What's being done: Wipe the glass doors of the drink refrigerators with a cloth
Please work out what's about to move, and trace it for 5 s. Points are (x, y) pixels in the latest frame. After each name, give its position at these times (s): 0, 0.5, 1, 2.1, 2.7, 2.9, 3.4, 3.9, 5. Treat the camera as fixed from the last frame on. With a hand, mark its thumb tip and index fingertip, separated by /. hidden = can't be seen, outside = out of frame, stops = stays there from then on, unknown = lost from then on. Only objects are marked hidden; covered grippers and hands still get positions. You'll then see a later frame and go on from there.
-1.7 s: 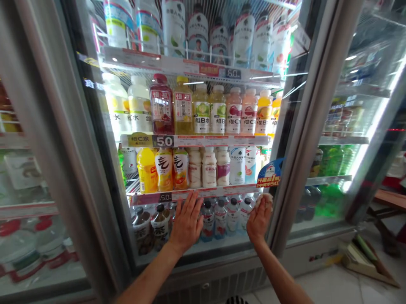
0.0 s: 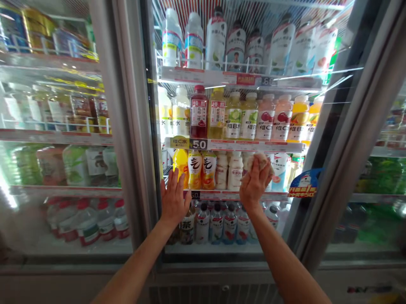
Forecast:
small crumpled whitish cloth: (259, 164) (201, 174) (206, 165) (272, 151) (312, 126) (263, 136) (303, 115) (286, 112) (210, 124)
left hand: (190, 191)/(186, 174) (177, 189)/(171, 171) (172, 190)/(164, 171) (191, 170)/(184, 152) (197, 155)/(191, 134) (197, 150)/(191, 129) (185, 145)/(178, 122) (182, 146)/(173, 124) (165, 159)/(163, 137)
right hand: (239, 179)/(244, 164) (210, 183)/(203, 169) (207, 178)/(201, 164) (278, 162)/(283, 145) (291, 142)/(306, 122) (272, 144)/(273, 125) (283, 132)/(299, 110) (265, 131)/(281, 109) (214, 142)/(205, 125)

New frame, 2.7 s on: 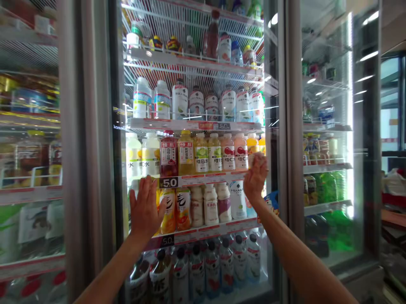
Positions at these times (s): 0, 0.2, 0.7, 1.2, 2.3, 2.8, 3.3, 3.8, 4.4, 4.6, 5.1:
small crumpled whitish cloth: (258, 161) (224, 172) (249, 154) (236, 154) (176, 166) (128, 149) (130, 190) (127, 229) (144, 223) (159, 276) (193, 238)
left hand: (165, 198)/(157, 179) (165, 193)/(157, 174) (152, 190)/(143, 170) (149, 191)/(138, 172) (128, 209)/(127, 187) (89, 218)/(87, 193) (98, 234)/(92, 209) (101, 234)/(99, 208) (105, 276)/(115, 243) (124, 297)/(136, 263) (160, 298)/(169, 268)
right hand: (247, 174)/(253, 159) (233, 177)/(229, 163) (239, 167)/(245, 151) (225, 168)/(231, 152) (181, 183)/(171, 168) (137, 173)/(119, 158) (138, 214)/(120, 204) (132, 232)/(112, 225) (150, 249)/(135, 243) (166, 280)/(151, 280) (198, 259)/(188, 249)

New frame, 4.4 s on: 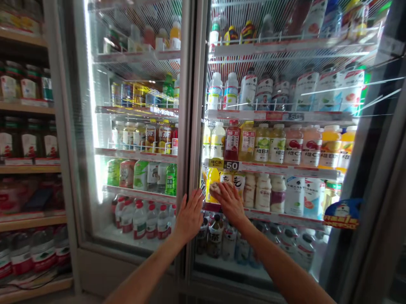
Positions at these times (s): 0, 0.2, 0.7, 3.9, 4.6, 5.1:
small crumpled whitish cloth: (216, 190) (225, 229) (250, 213) (234, 193) (230, 197) (253, 195)
left hand: (200, 213)/(205, 197) (208, 230)/(214, 213) (227, 242)/(233, 226) unknown
right hand: (220, 209)/(212, 201) (230, 234)/(220, 229) (254, 231)/(246, 220) (238, 209)/(232, 198) (233, 212)/(225, 201) (252, 211)/(246, 198)

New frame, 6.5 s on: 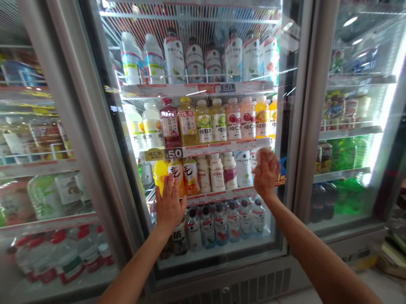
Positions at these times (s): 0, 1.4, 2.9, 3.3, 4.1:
small crumpled whitish cloth: (265, 157) (155, 159) (195, 144) (226, 138) (265, 94)
left hand: (184, 194)/(178, 178) (128, 189)/(112, 169) (166, 157)/(156, 135) (181, 151)/(174, 129) (166, 131)/(157, 107)
right hand: (253, 170)/(255, 156) (159, 177)/(144, 166) (208, 149)/(197, 136) (231, 147)/(223, 135) (247, 116)/(247, 97)

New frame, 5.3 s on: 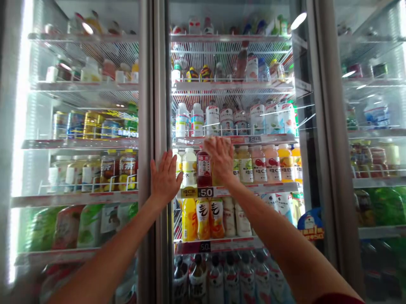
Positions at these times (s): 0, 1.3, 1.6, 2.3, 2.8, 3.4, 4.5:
small crumpled whitish cloth: (210, 144) (266, 142) (302, 177) (299, 167) (260, 191) (252, 210) (205, 242)
left hand: (182, 172)/(178, 154) (209, 162)/(206, 146) (219, 175)/(218, 158) (235, 207)/(235, 191) (226, 222)/(228, 206) (231, 236)/(233, 218) (187, 248)/(188, 228)
right hand: (211, 160)/(205, 146) (268, 153)/(263, 142) (298, 184)/(300, 170) (291, 186)/(292, 172) (263, 207)/(256, 194) (256, 225)/(247, 211) (209, 249)/(199, 237)

